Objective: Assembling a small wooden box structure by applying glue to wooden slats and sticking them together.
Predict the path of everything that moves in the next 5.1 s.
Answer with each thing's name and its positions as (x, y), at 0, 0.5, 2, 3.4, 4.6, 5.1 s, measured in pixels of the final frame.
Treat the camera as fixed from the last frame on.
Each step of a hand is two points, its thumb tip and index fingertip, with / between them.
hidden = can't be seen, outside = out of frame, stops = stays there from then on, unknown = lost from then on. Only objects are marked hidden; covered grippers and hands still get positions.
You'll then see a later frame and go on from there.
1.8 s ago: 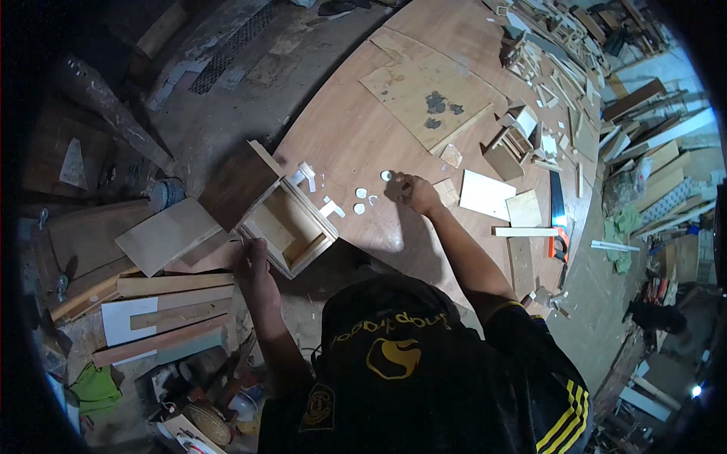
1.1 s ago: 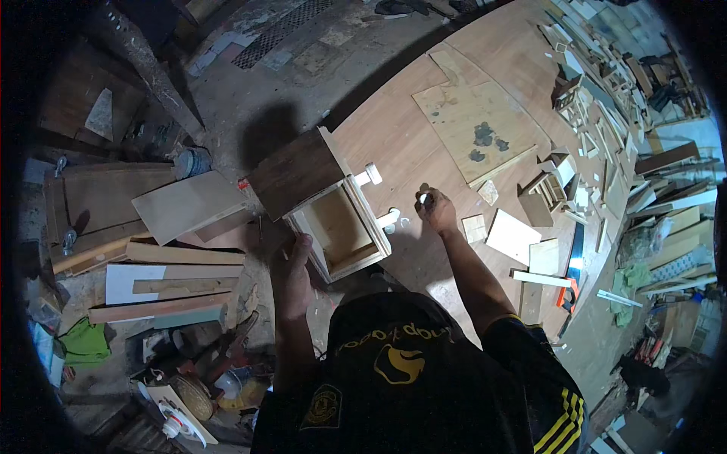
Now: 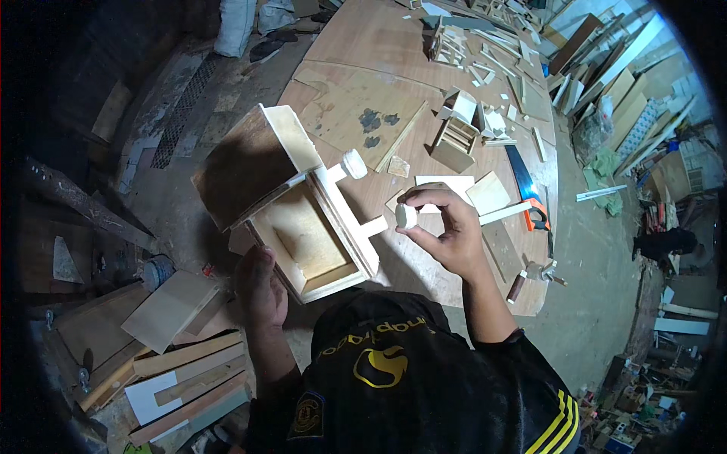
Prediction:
wooden toy truck body: (290, 207) (300, 205) (308, 199) (308, 204) (312, 199) (317, 196)
round wooden wheel: (406, 216) (406, 221) (402, 219) (402, 219) (418, 214) (433, 216)
round wooden wheel: (354, 165) (371, 164) (379, 164) (376, 165) (381, 152) (397, 154)
left hand: (265, 252)/(261, 228) (274, 248)/(277, 225) (282, 240)/(288, 218) (283, 245)/(286, 225) (278, 244)/(296, 231) (284, 247)/(303, 241)
right hand: (404, 229)/(410, 200) (408, 229)/(410, 209) (409, 227)/(405, 205) (405, 238)/(406, 189) (374, 250)/(368, 230) (383, 246)/(376, 224)

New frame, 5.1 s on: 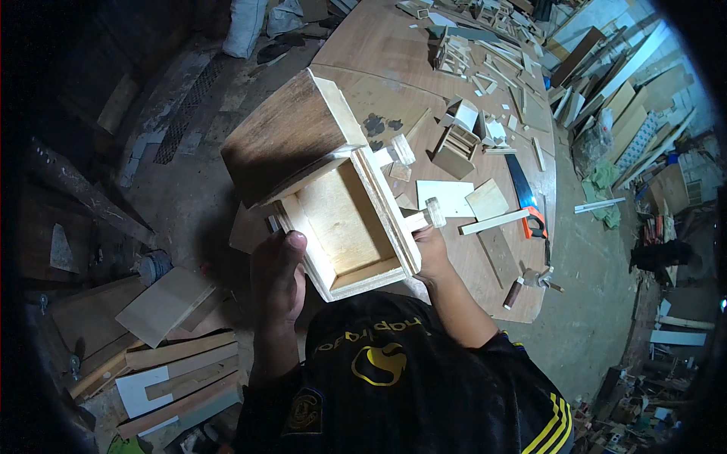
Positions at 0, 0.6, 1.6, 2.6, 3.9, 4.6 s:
wooden toy truck body: (325, 187) (325, 188) (339, 223) (344, 246) (464, 226) (418, 244)
round wooden wheel: (435, 212) (461, 256) hidden (495, 163) (530, 234) (491, 245)
round wooden wheel: (403, 151) (405, 154) (375, 199) (358, 214) (507, 196) (452, 219)
left hand: (291, 232)/(308, 230) (291, 231)/(307, 236) (315, 243)/(320, 238) (360, 276)/(341, 267) (455, 257)/(448, 255) (409, 267)/(405, 262)
right hand: (385, 240)/(380, 218) (387, 243)/(380, 223) (468, 237)/(465, 234) (490, 161)/(498, 161) (527, 250)/(534, 223) (492, 257)/(486, 236)

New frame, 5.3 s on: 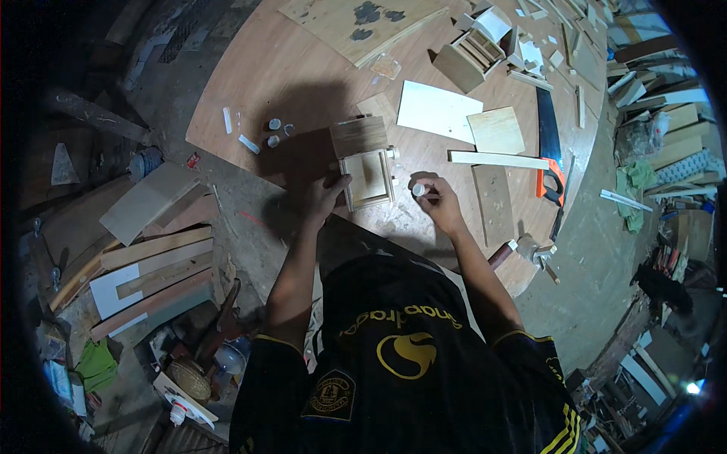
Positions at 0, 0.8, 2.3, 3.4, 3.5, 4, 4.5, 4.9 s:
wooden toy truck body: (363, 162) (368, 164) (364, 162) (343, 162) (339, 160) (330, 152) (313, 137) (306, 136)
round wooden wheel: (419, 190) (406, 175) (413, 172) hidden hidden (404, 175) stops
round wooden wheel: (395, 153) (397, 153) (396, 152) (394, 156) (393, 155) (394, 156) (381, 154) (382, 168)
left hand: (348, 176)/(347, 172) (354, 176)/(344, 188) (355, 169)/(339, 171) (330, 169)/(323, 172) (324, 168)/(318, 172) (311, 158)/(303, 165) (286, 141)/(278, 145) (275, 138)/(265, 139)
right hand: (420, 200)/(420, 182) (413, 191)/(409, 173) (421, 188)/(417, 170) (399, 167)/(396, 145) (398, 164)/(395, 145) (396, 173)/(399, 145) (375, 177)/(390, 141) (367, 189)/(395, 150)

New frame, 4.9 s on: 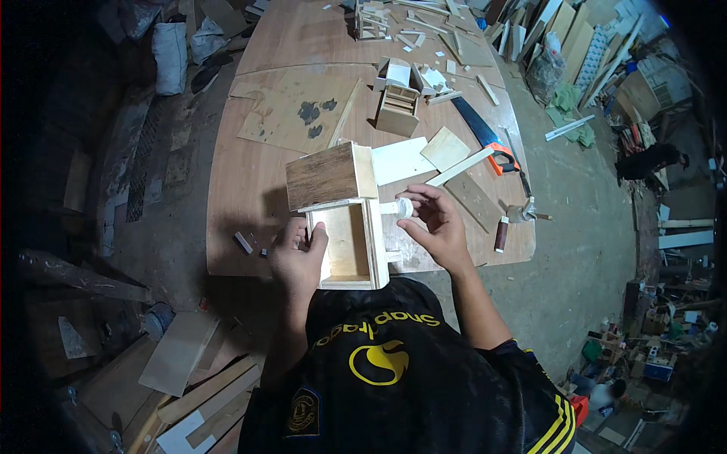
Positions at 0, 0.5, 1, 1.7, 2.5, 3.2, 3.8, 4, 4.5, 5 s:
wooden toy truck body: (340, 216) (336, 215) (335, 208) (341, 191) (299, 179) (278, 174) (319, 172) (315, 174) (326, 169) (330, 171)
round wooden wheel: (404, 208) (400, 211) (401, 201) (406, 191) (294, 151) (235, 146) (379, 170) (392, 174) (415, 170) (416, 168)
left hand: (318, 226)/(310, 230) (314, 225)/(305, 231) (312, 216)/(301, 221) (317, 199)/(306, 204) (276, 265)/(276, 265) (298, 172)/(299, 173) (302, 187)/(304, 187) (294, 185)/(288, 189) (292, 185)/(287, 176) (290, 185)/(280, 186)
right hand: (403, 224)/(406, 193) (402, 227)/(402, 202) (404, 212)/(404, 190) (406, 208)/(411, 180) (408, 187)/(413, 154) (372, 152)/(368, 130) (367, 195)/(385, 121) (374, 194)/(391, 128) (388, 199)/(408, 136) (388, 201)/(407, 136)

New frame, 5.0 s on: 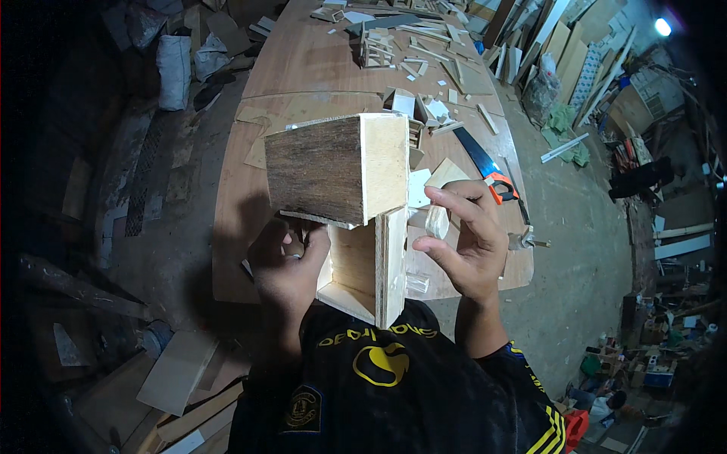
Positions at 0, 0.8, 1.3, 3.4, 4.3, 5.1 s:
wooden toy truck body: (350, 216) (299, 219) (313, 229) hidden (402, 180) (378, 182)
round wooden wheel: (441, 240) (441, 240) (452, 236) (548, 193) (576, 186) (540, 186)
round wooden wheel: (437, 221) (349, 209) (362, 222) hidden (466, 172) (439, 167)
left hand: (311, 228)/(302, 229) (283, 241)/(280, 228) (288, 246)/(283, 234) unknown
right hand: (411, 251)/(430, 192) (426, 250)/(432, 234) (418, 249)/(424, 237) (495, 227)/(495, 205) (490, 237)/(490, 205) (471, 231)/(472, 198)

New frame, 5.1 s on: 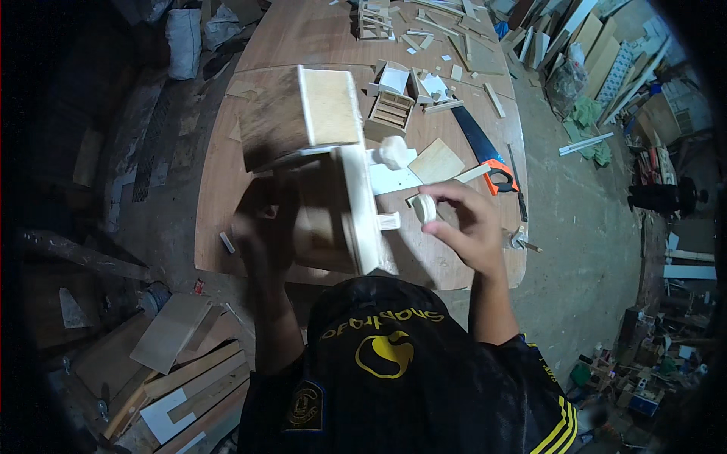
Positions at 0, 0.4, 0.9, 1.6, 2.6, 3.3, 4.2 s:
wooden toy truck body: (318, 168) (247, 215) (322, 194) (396, 187) (413, 171) stops
round wooden wheel: (424, 209) (384, 234) (408, 237) hidden hidden hidden hidden
round wooden wheel: (393, 152) (282, 196) (357, 192) (443, 184) (472, 169) stops
wooden glue applicator stick: (530, 246) (530, 246) (530, 246) (533, 244) (522, 237) (520, 232) (529, 229)
left hand: (286, 196)/(279, 190) (226, 248)/(224, 237) (300, 210)/(297, 216) (377, 197)/(374, 199) (395, 185)/(394, 183) (403, 184)/(402, 181) (398, 186)/(399, 189)
right hand: (416, 233)/(419, 193) (383, 244)/(382, 234) (475, 247)/(489, 239) (540, 249)/(541, 248) (537, 253)/(543, 248) (535, 246)/(539, 239) (545, 245)/(548, 239)

